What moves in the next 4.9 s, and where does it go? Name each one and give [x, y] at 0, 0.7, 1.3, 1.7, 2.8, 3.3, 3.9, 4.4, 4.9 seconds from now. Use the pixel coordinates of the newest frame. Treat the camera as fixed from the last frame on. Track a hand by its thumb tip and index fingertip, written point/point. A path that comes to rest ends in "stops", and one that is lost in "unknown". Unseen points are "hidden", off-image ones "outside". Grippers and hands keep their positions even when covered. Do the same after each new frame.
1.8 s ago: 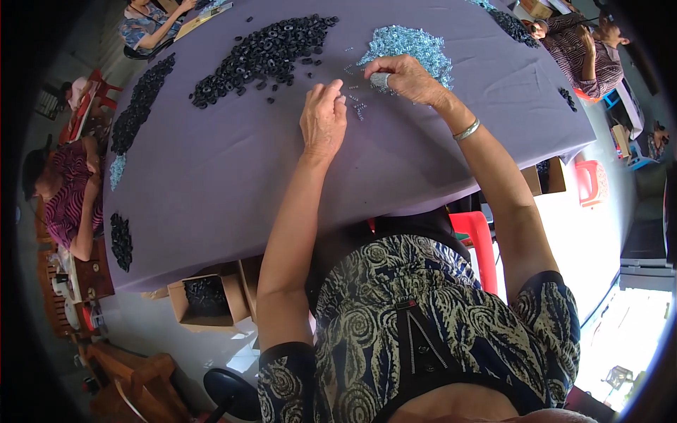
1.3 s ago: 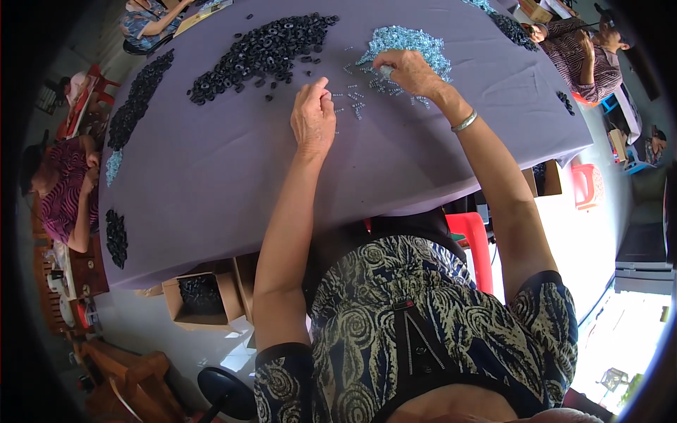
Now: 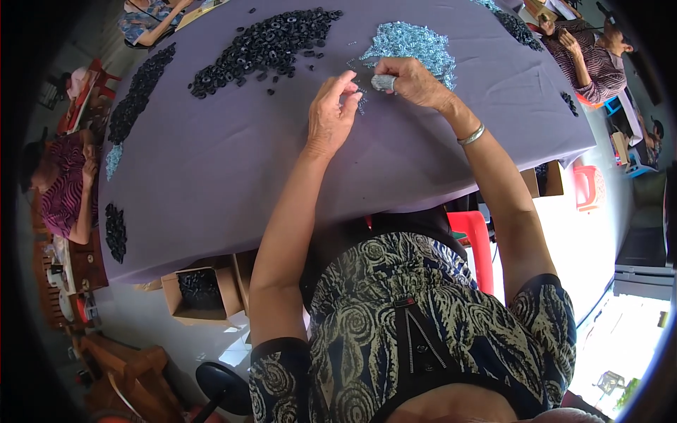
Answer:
left hand: [357, 94]/[355, 74] [362, 96]/[353, 72] [371, 101]/[355, 72] [359, 96]/[348, 74] [351, 90]/[349, 74] [342, 104]/[345, 84] [339, 95]/[340, 83] [343, 96]/[345, 83] [335, 90]/[336, 78]
right hand: [384, 82]/[380, 81] [367, 88]/[362, 84] [365, 84]/[362, 76] [361, 87]/[354, 77] [366, 87]/[362, 82] [393, 79]/[387, 73] [384, 80]/[376, 77] [385, 82]/[378, 77] [370, 107]/[360, 102]

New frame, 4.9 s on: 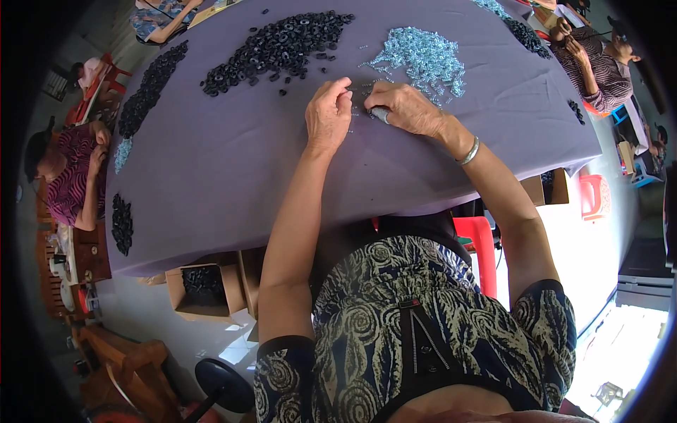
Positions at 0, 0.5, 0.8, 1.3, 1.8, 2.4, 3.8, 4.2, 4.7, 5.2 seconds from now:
left hand: [347, 93]/[347, 81] [334, 88]/[331, 76] [302, 92]/[300, 81] [320, 133]/[314, 112] [352, 102]/[352, 89] [330, 119]/[334, 105] [348, 102]/[345, 92] [351, 106]/[351, 97] [359, 111]/[357, 97] [354, 109]/[356, 95]
right hand: [380, 111]/[371, 106] [391, 97]/[380, 90] [389, 101]/[381, 95] [400, 87]/[390, 84] [435, 94]/[427, 87] [401, 100]/[391, 93] [371, 99]/[367, 94] [368, 102]/[363, 95] [368, 103]/[370, 110] [366, 107]/[366, 110]

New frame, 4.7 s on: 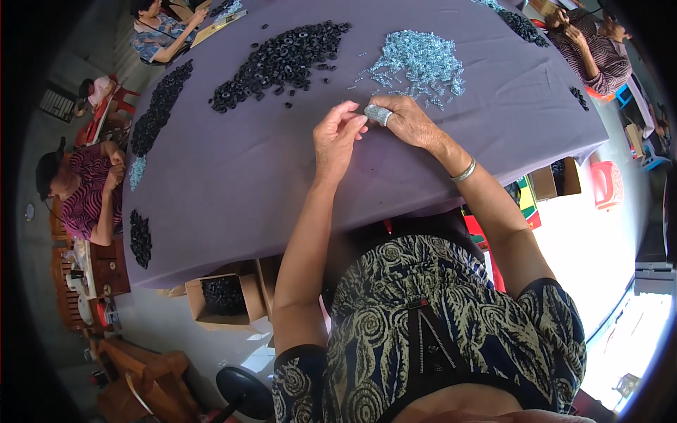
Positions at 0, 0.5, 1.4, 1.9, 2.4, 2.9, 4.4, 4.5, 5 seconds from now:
left hand: [363, 118]/[359, 104] [358, 117]/[358, 102] [319, 112]/[309, 100] [260, 127]/[250, 121] [269, 122]/[264, 118] [259, 121]/[283, 138] [332, 131]/[330, 120] [333, 131]/[332, 120] [340, 132]/[339, 123]
right hand: [371, 109]/[374, 116] [368, 113]/[369, 117] [401, 88]/[397, 82] [341, 121]/[333, 108] [366, 86]/[359, 81] [328, 74]/[325, 66] [339, 125]/[334, 122] [342, 120]/[334, 118] [396, 115]/[382, 109]

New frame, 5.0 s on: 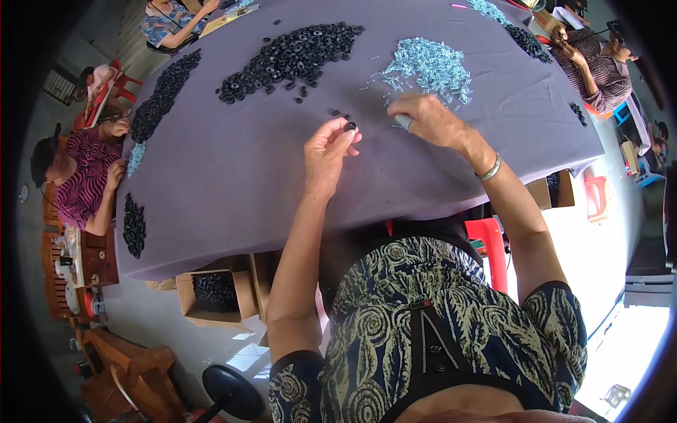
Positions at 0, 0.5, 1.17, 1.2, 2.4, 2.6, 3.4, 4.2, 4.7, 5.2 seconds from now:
small black plastic ring piece: [350, 127] [351, 130] [354, 130] [354, 130] [313, 123] [314, 123] [322, 123] [314, 123] [320, 122] [324, 123]
left hand: [351, 131]/[351, 122] [353, 134]/[352, 123] [355, 136]/[355, 126] [355, 136]/[354, 126] [312, 125]/[311, 120] [314, 125]/[313, 120] [321, 126]/[320, 119] [318, 126]/[315, 118] [322, 125]/[320, 118] [325, 125]/[324, 117]
right hand: [406, 119]/[393, 112] [381, 117]/[374, 115] [363, 122]/[358, 118] [363, 123]/[357, 119] [430, 73]/[424, 63] [426, 85]/[419, 77] [410, 104]/[401, 96] [399, 113]/[391, 111] [373, 106]/[362, 100] [350, 114]/[345, 114]

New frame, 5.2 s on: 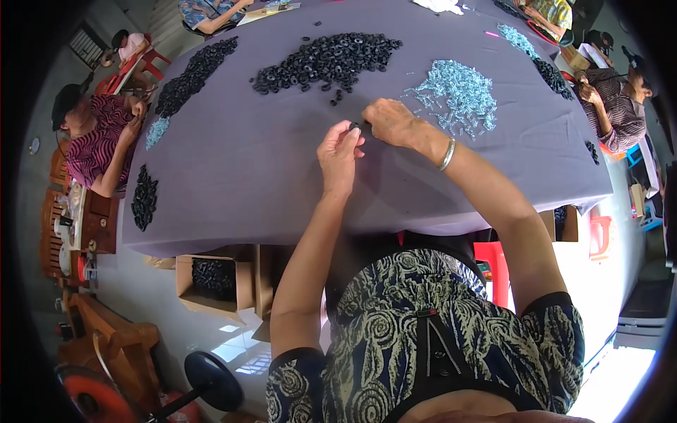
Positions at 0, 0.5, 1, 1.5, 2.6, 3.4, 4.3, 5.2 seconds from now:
small black plastic ring piece: [354, 127] [368, 126] [369, 128] [368, 132] [374, 132] [377, 137] [379, 138] [382, 141]
left hand: [355, 129]/[354, 122] [369, 133]/[368, 123] [370, 134]/[369, 124] [372, 137]/[372, 129] [372, 135]/[374, 125] [378, 144]/[374, 131] [381, 143]/[378, 132] [384, 145]/[384, 137]
right hand: [378, 123]/[374, 122] [377, 119]/[369, 116] [376, 121]/[371, 118] [376, 126]/[368, 123] [386, 126]/[377, 121] [388, 130]/[378, 123] [390, 132]/[380, 126] [389, 136]/[384, 132]

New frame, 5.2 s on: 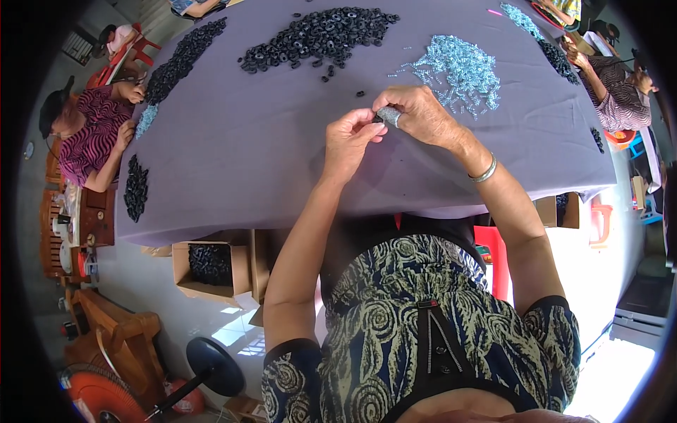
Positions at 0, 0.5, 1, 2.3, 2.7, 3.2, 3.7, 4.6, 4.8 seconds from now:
small black plastic ring piece: [378, 119] [372, 120] [380, 116] [293, 120] stops
left hand: [380, 124]/[379, 115] [376, 120]/[377, 113] [379, 122]/[377, 111] [291, 124]/[282, 112] [303, 115]/[299, 106] [333, 119]/[329, 111] [332, 119]/[328, 110] stops
right hand: [385, 114]/[379, 110] [383, 119]/[375, 112] [388, 90]/[394, 118] [373, 92]/[361, 80] [372, 113]/[364, 107] [340, 69]/[329, 64] [361, 93]/[351, 85] [361, 93]/[356, 90] [361, 71]/[358, 67]

